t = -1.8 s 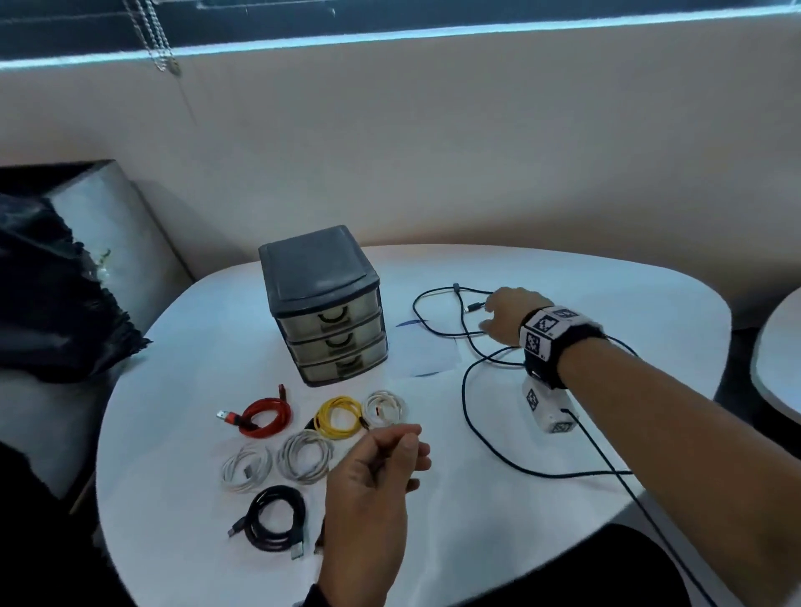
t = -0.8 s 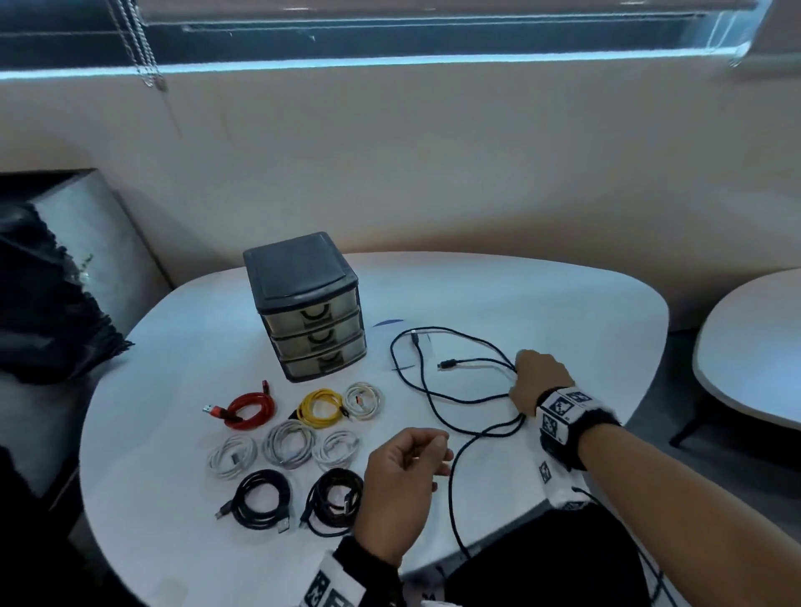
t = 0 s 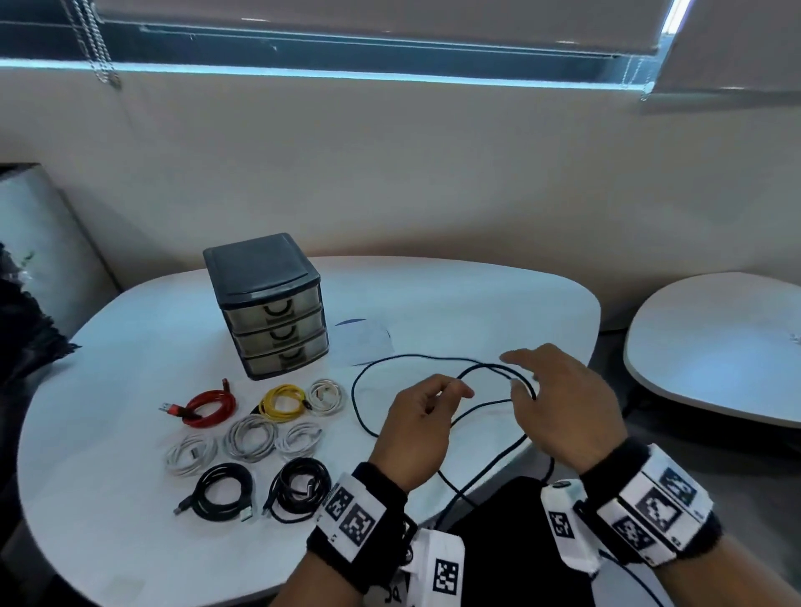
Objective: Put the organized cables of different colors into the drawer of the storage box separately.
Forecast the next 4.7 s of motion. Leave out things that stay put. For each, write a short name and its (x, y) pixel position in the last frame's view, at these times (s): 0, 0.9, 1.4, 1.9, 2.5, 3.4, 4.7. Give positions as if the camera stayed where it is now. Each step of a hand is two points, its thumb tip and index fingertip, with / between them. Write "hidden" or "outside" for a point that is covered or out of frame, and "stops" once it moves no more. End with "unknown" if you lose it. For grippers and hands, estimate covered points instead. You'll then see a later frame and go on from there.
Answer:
long black cable: (463, 394) (421, 420) (363, 404) (370, 416) (326, 429) (385, 461) (397, 388)
left hand: (455, 378)/(473, 399) (313, 375)/(337, 384) (325, 396)/(361, 413) (349, 422)/(375, 437) (286, 379)/(323, 389) (378, 454)/(403, 486) (390, 399)/(371, 425)
right hand: (509, 379)/(495, 354) (350, 472)/(349, 490) (371, 415)/(355, 412) (364, 455)/(367, 471) (353, 497)/(337, 504) (413, 409)/(416, 430) (503, 349)/(474, 342)

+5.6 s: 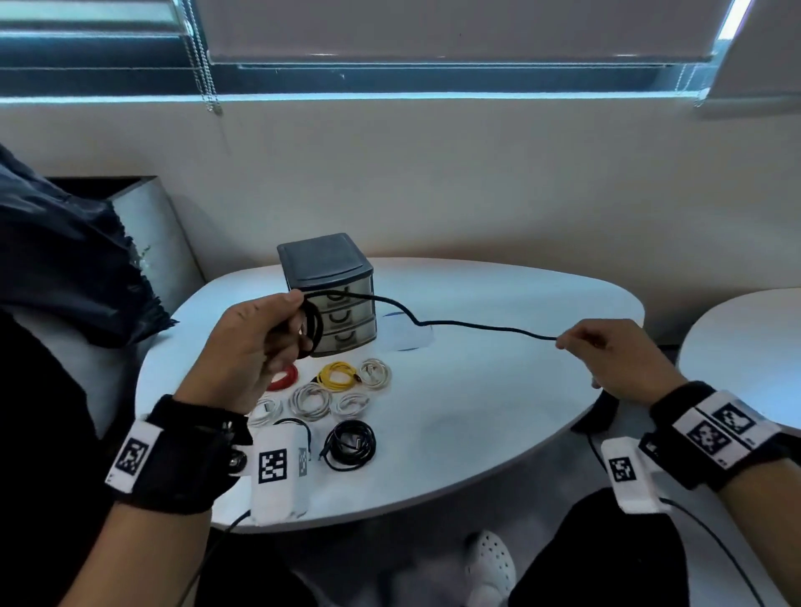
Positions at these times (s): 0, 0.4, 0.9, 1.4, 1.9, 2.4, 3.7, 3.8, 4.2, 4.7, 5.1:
long black cable: (376, 307) (349, 290) (352, 230) (351, 225) (364, 244) (392, 359) (375, 359) (398, 379) (341, 344) (373, 366) (342, 378)
left hand: (296, 289)/(293, 329) (253, 252)/(263, 278) (291, 262)/(304, 290) (259, 262)/(275, 293) (275, 271)/(287, 304) (385, 326)/(376, 364) (373, 349)/(395, 368) (392, 368)/(415, 392) (330, 320)/(364, 332) (356, 337)/(395, 356) (345, 375)/(359, 394)
right hand: (562, 337)/(559, 349) (513, 358)/(518, 359) (430, 326)/(419, 338) (486, 317)/(495, 315) (473, 357)/(468, 368) (406, 324)/(390, 298) (402, 391)/(398, 412) (424, 353)/(421, 370) (374, 451)/(365, 471) (411, 385)/(405, 400) (394, 395)/(389, 418)

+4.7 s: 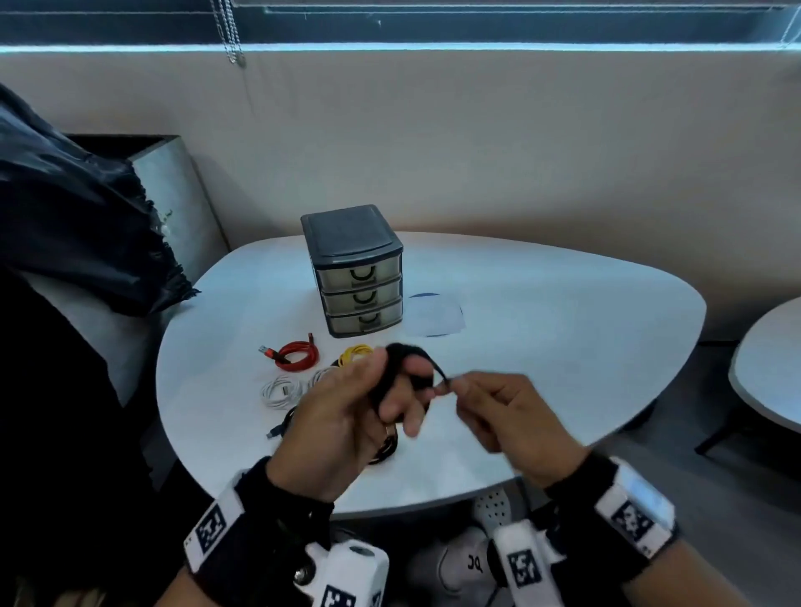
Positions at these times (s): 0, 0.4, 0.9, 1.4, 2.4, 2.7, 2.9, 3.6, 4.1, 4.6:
long black cable: (400, 369) (364, 379) (340, 360) (365, 374) (337, 364) (367, 404) (389, 437) (393, 448) (424, 448) (402, 428)
left hand: (383, 339)/(427, 363) (367, 373)/(382, 392) (332, 343)/(363, 347) (342, 357)/(398, 375) (310, 330)/(359, 343) (368, 388)/(391, 407) (374, 404)/(410, 447) (393, 420)/(404, 480) (395, 400)/(399, 484) (361, 363)/(416, 406)
right hand: (442, 390)/(434, 407) (424, 409)/(417, 437) (376, 484)/(363, 499) (421, 411)/(409, 433) (353, 521)/(368, 550) (417, 436)/(416, 462) (440, 392)/(440, 412) (383, 458)/(396, 472) (390, 415)/(403, 440) (417, 414)/(411, 401)

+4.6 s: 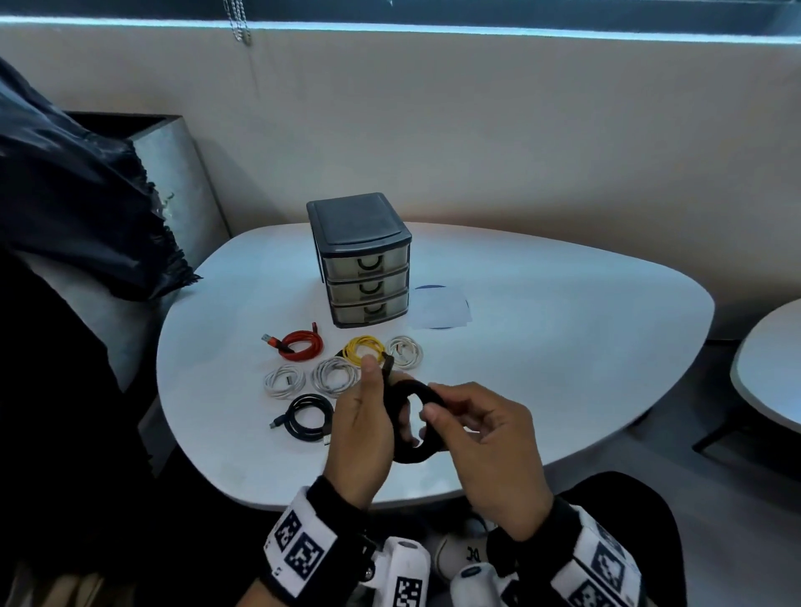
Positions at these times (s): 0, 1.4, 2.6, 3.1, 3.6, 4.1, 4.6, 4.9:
long black cable: (414, 421) (429, 426) (418, 436) (429, 434) (430, 417) (433, 282) (413, 245) (405, 243)
translucent plastic drawer: (368, 263) (368, 263) (368, 263) (368, 263) (368, 263) (368, 263) (352, 246) (350, 245)
left hand: (373, 354)/(429, 399) (413, 409)/(429, 375) (414, 397)/(427, 382) (412, 393)/(437, 405) (414, 378)/(423, 370) (378, 255)/(379, 256) (374, 291)/(368, 251) (375, 290)/(367, 249)
right hand: (429, 407)/(424, 394) (437, 403)/(424, 387) (433, 361)/(438, 391) (444, 367)/(443, 345) (428, 386)/(413, 362) (443, 264)/(435, 258) (423, 231)/(415, 223) (417, 231)/(409, 223)

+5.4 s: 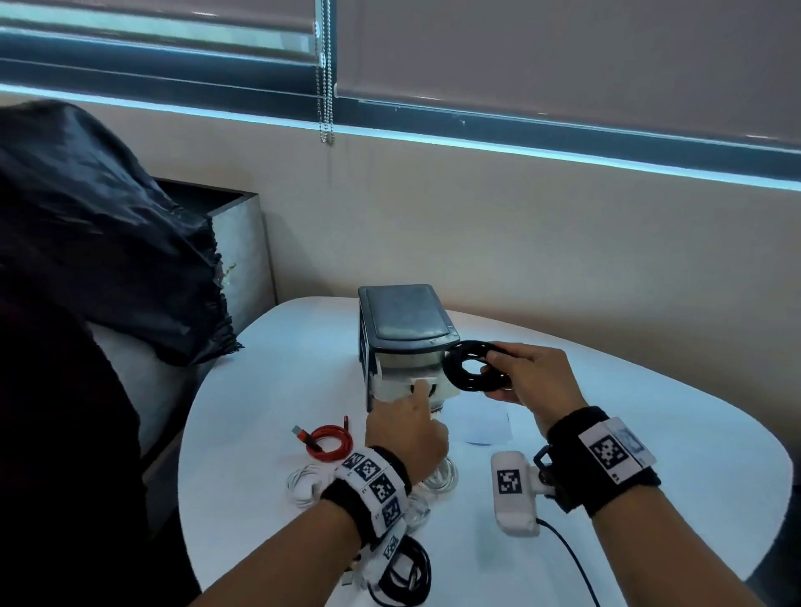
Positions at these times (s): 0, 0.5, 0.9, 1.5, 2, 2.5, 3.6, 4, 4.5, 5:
long black cable: (476, 365) (411, 367) (401, 364) hidden hidden hidden hidden hidden hidden hidden
translucent plastic drawer: (413, 378) (401, 389) stops
coiled off-white cable: (442, 474) (442, 474) (442, 474) (442, 474) (435, 467) (408, 358) (423, 361) stops
coiled white cable: (417, 511) (417, 511) (417, 511) (417, 511) (417, 511) (417, 511) (417, 511) (400, 500) (414, 371) (399, 375)
left hand: (435, 415)/(428, 392) (419, 408)/(401, 379) (396, 400)/(395, 396) (393, 396)/(393, 401) (397, 395)/(393, 401) (393, 396)/(394, 401) (378, 400)/(389, 387) (370, 399)/(379, 395) (367, 404)/(373, 406) (407, 430)/(398, 440)
right hand: (488, 356)/(482, 350) (439, 362)/(439, 360) (403, 381)/(419, 377) (453, 387)/(471, 414) (432, 481)/(442, 462) (403, 374)/(410, 363) (384, 487)/(405, 483) (395, 515)/(411, 494) (404, 381)/(422, 376) (432, 348)/(441, 363)

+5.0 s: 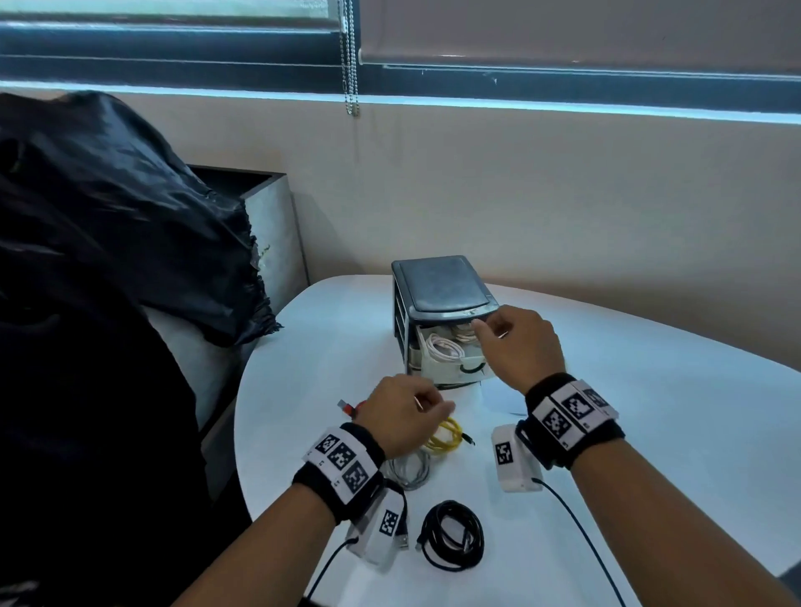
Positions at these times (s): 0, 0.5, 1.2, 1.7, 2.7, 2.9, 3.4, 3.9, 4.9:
translucent plastic drawer: (451, 355) (456, 333) stops
translucent plastic drawer: hidden (462, 355) (458, 358) (466, 373) (447, 381) stops
coiled black cable: (452, 536) (452, 536) (452, 536) (447, 519) (444, 376) (437, 360) (433, 350) stops
coiled black cable with silver plug: (398, 511) (398, 511) (398, 511) (398, 511) (398, 511) (398, 511) (398, 511) (381, 509) (453, 361)
left hand: (455, 401)/(446, 411) (467, 377)/(456, 335) (470, 394)/(458, 361) (427, 371)/(433, 365) (408, 378)/(412, 372) (380, 362)/(379, 362) (375, 368)/(376, 369) (388, 379)/(391, 381) (435, 387)/(439, 385)
right hand: (476, 319)/(486, 334) (486, 354)/(495, 370) (464, 440)/(476, 443) (450, 535)/(460, 507) (443, 366)/(469, 381) (421, 361)/(442, 376) (423, 372)/(434, 369) (383, 536)/(395, 514) (477, 367)/(476, 366)

